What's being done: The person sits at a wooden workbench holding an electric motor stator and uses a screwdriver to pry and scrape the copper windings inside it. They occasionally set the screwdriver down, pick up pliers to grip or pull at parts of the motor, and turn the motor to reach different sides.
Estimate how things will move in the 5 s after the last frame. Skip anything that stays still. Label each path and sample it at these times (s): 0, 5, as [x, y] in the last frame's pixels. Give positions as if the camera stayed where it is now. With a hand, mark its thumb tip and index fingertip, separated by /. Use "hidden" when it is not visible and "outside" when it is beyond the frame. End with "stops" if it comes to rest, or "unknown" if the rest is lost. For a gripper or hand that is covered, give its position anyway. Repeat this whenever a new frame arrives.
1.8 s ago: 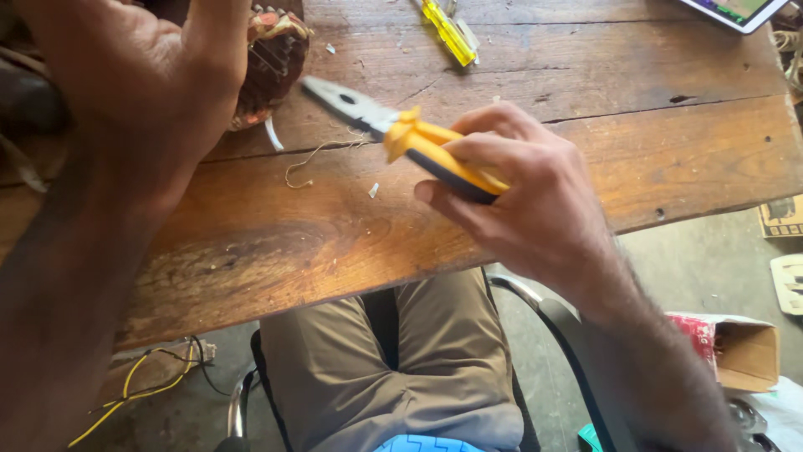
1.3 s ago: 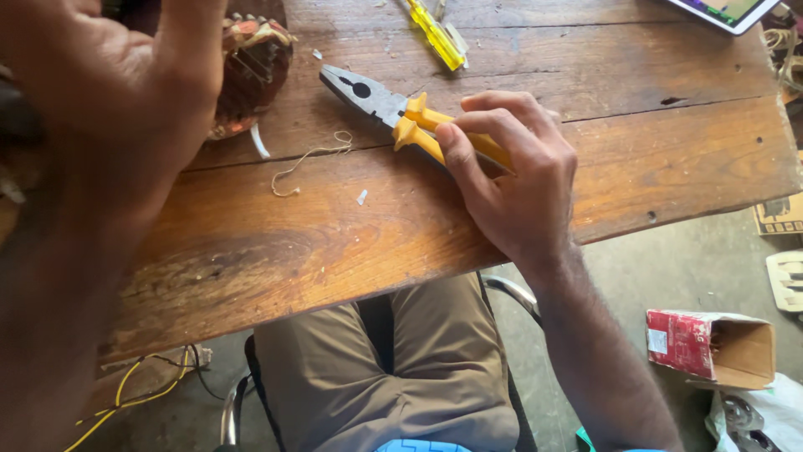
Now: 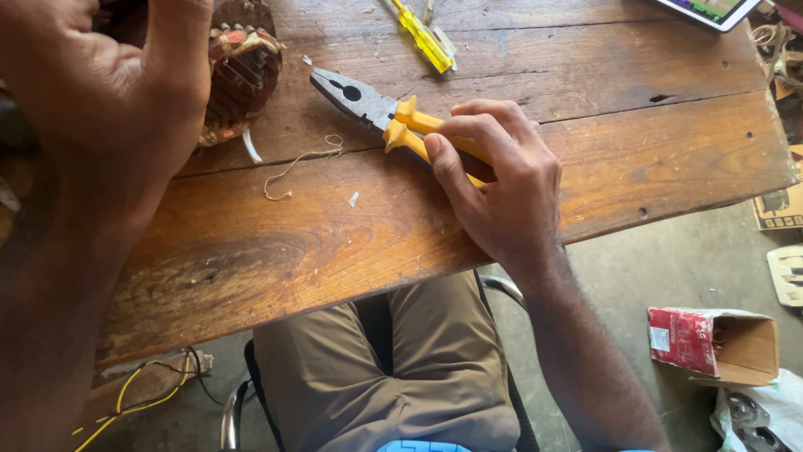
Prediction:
yellow-handled pliers: [401, 124] [477, 132]
right hand: [433, 140]/[443, 130] [533, 149]/[547, 152]

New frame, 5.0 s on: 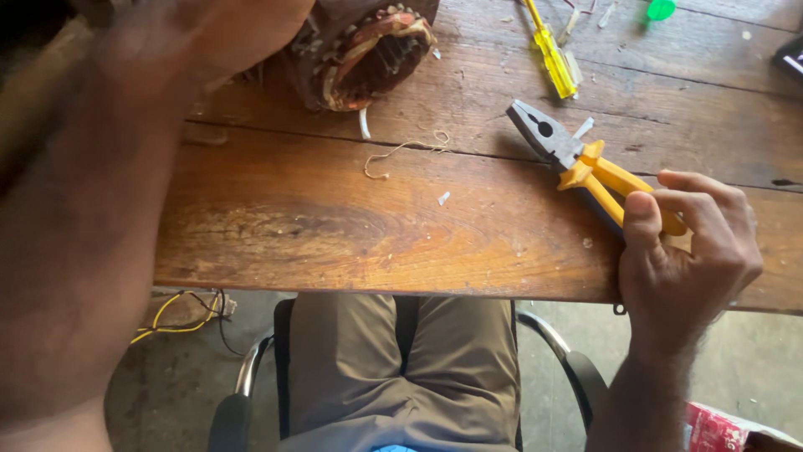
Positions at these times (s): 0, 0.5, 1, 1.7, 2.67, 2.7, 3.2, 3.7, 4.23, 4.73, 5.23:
yellow-handled pliers: [581, 166] [583, 168] [553, 183] [439, 164] [443, 162] [443, 162] [438, 155] [429, 159] [402, 154] [407, 152] [418, 156]
electric motor stator: hidden hidden [362, 42] [358, 6] outside [361, 0] [364, 3] [364, 3] outside outside [358, 9]
right hand: [639, 198]/[651, 206] [597, 207]/[624, 203] [579, 240]/[550, 245] [482, 207]/[447, 222] [464, 201]/[448, 198] [462, 205]/[446, 205] [471, 219]/[435, 212] [492, 211]/[443, 207] [461, 197]/[421, 199] [433, 239]/[404, 209] [463, 268]/[425, 208]

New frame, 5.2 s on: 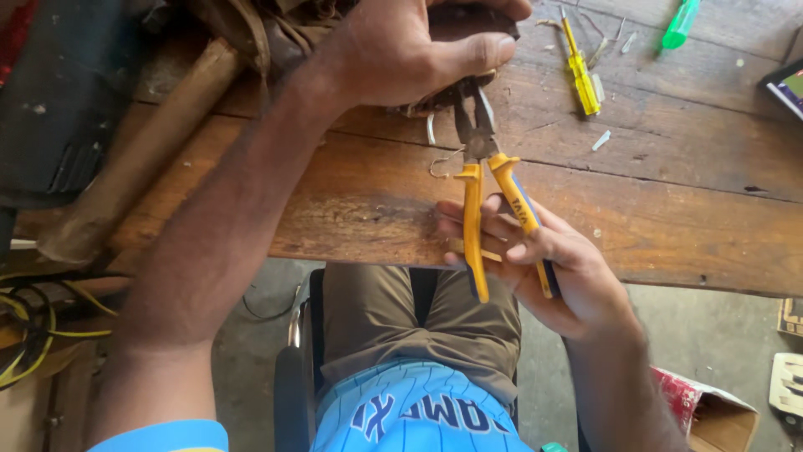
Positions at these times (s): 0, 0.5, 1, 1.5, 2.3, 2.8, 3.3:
yellow-handled pliers: [486, 167] [479, 155] [494, 139] [496, 134] [592, 185] [610, 196] [607, 189]
small pale insulation strip: hidden hidden hidden hidden [549, 110] [589, 113] [580, 113]
right hand: [518, 253]/[486, 206] [507, 225]/[492, 199] [497, 203]/[532, 182] [529, 162]/[535, 159] [607, 236]/[613, 208] [608, 229]/[624, 214] [595, 224]/[625, 213]

